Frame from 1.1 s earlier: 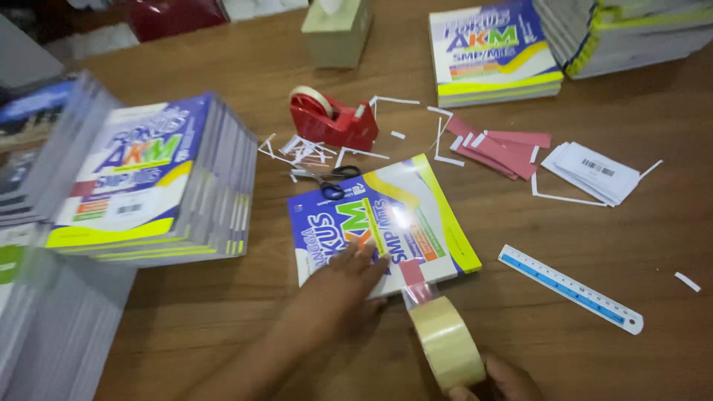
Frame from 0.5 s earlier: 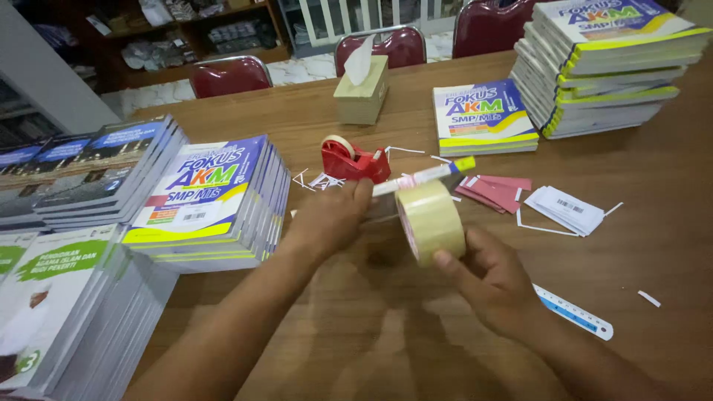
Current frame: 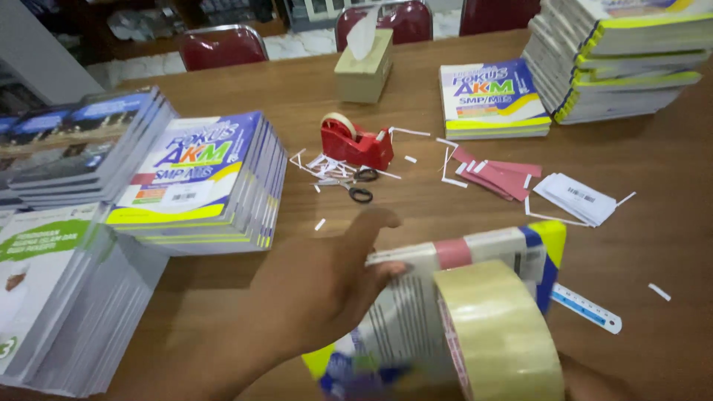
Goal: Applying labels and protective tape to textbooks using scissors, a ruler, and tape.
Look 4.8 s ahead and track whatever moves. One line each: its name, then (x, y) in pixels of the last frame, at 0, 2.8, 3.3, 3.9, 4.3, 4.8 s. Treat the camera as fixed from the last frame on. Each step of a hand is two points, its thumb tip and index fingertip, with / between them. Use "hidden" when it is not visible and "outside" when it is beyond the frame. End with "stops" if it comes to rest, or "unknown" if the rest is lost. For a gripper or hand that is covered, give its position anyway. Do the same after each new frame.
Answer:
Fokus AKM textbook: (429, 312) (415, 272) (404, 301) (442, 330) (454, 301) (450, 282)
wide roll of clear packing tape: (498, 338) (441, 332) (406, 261) (405, 299) (424, 303) (416, 285)
blue and white ruler: (582, 306) (582, 306) (582, 306) (565, 286) (567, 252) (567, 252)
left hand: (397, 269)/(390, 219) (404, 288)/(424, 242) (386, 300)/(376, 243) outside/(393, 359) outside/(440, 355) (460, 389)/(434, 327)
right hand: (494, 383)/(477, 331) (458, 345)/(448, 332) (413, 297)/(425, 259) (431, 288)/(437, 275) (432, 299)/(424, 267) (425, 275)/(421, 255)

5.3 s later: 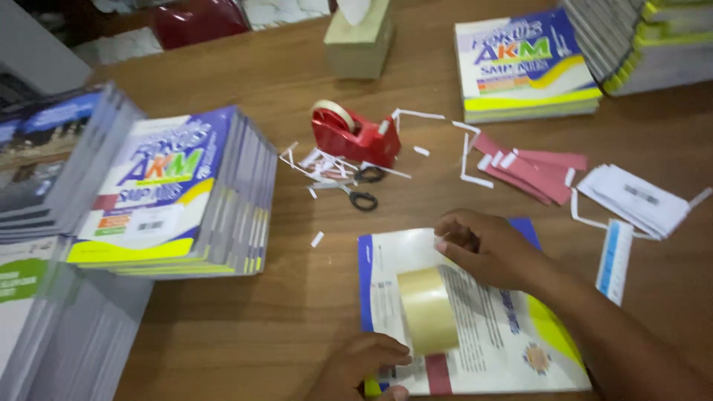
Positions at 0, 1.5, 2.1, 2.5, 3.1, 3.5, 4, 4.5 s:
black-handled scissors: (350, 186) (411, 187) (413, 192) (434, 169) (493, 165) (571, 328) (528, 366) (488, 350)
left hand: (402, 394)/(403, 364) (361, 219)/(340, 188) (370, 196)/(371, 194) (344, 189)/(340, 182) (367, 212)/(372, 201) (421, 373)/(409, 270) (428, 349)/(405, 262) (426, 348)/(405, 264)
right hand: (444, 253)/(439, 239) (446, 200)/(437, 180) (449, 201)/(439, 185) (458, 183)/(451, 174) (479, 203)/(483, 171) (577, 377)/(566, 326) outside/(567, 365) outside/(531, 353)

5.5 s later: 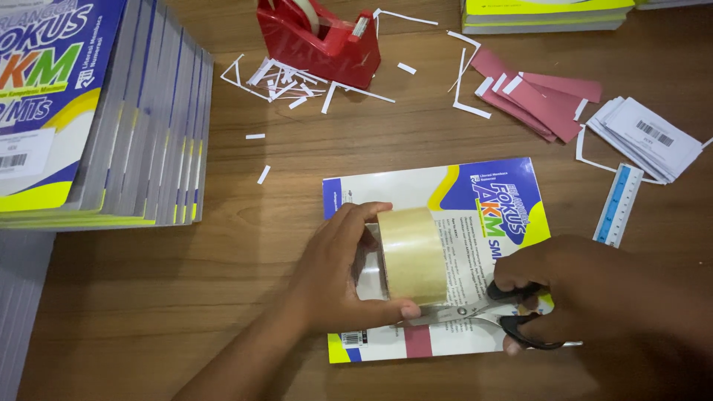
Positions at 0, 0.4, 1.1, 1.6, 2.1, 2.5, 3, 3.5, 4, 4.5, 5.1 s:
Fokus AKM textbook: (438, 260) (438, 260) (438, 260) (438, 260) (438, 260) (438, 260) (438, 260) (438, 260) (450, 251) (473, 187) (440, 276)
wide roll of clear packing tape: (412, 257) (412, 257) (399, 236) (394, 115) (407, 98) stops
black-handled scissors: (479, 311) (479, 309) (497, 308) (499, 144) (455, 116) (458, 122) stops
left hand: (413, 311)/(390, 210) (413, 310)/(390, 208) (398, 271)/(385, 198) (418, 149)/(382, 68) (431, 136)/(425, 60) (416, 309)/(404, 209) (420, 327)/(409, 238) (416, 299)/(410, 250) (467, 364)/(470, 309) (357, 291)/(353, 277) (358, 289)/(358, 258)
right hand: (521, 348)/(531, 310) (528, 339)/(527, 314) (547, 332)/(521, 275) (545, 172)/(536, 145) (492, 133)/(485, 116) (429, 328)/(434, 211) (438, 273)/(439, 218) (435, 289)/(439, 226) (615, 182)/(608, 166) (564, 257)/(538, 206) (526, 223)/(526, 187)

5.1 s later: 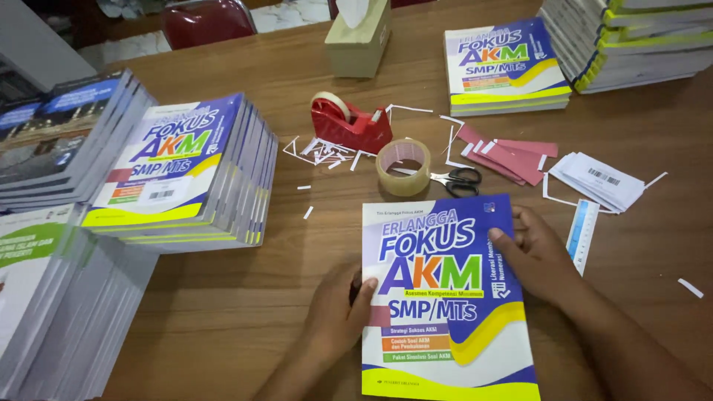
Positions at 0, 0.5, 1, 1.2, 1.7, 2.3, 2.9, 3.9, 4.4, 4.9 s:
Fokus AKM textbook: (443, 295) (444, 300) (430, 249) stops
black-handled scissors: (448, 179) (448, 179) (448, 179) (448, 179) (448, 179) (448, 179) (448, 179) (448, 179) (452, 177) (517, 124)
white barcode label: (603, 178) (603, 178) (603, 178) (603, 178) (603, 178) (602, 173) (622, 160) (442, 165) (409, 171) (399, 148)
left hand: (371, 286)/(371, 266) (410, 309)/(403, 259) (552, 212)/(551, 187) (569, 168)/(569, 160) (589, 168)/(579, 147) (595, 167)/(580, 147) (602, 141)/(591, 129) (448, 152)/(444, 161) (409, 169)/(410, 167) (397, 136)/(399, 136)
right hand: (494, 236)/(495, 214) (513, 222)/(526, 187) (635, 180)/(645, 168) (620, 183)/(627, 164) (623, 183)/(630, 161) (634, 177)/(639, 172) (648, 160)/(652, 159) (520, 191)/(515, 179) (470, 188)/(472, 184) (531, 154)/(519, 134)

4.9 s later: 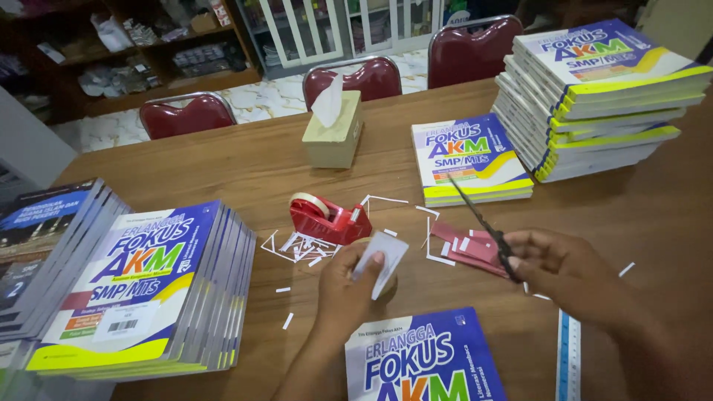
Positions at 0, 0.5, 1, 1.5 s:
black-handled scissors: (492, 235) (450, 235) (397, 277) (389, 281)
white barcode label: (380, 263) (379, 268) (344, 286) (344, 286)
left hand: (377, 258)/(379, 253) (377, 259)/(385, 248) (361, 266)/(362, 261) (359, 272)/(365, 272)
right hand: (512, 272)/(497, 248) (402, 279)/(413, 266) (388, 332)/(385, 288) (386, 335)/(374, 286)

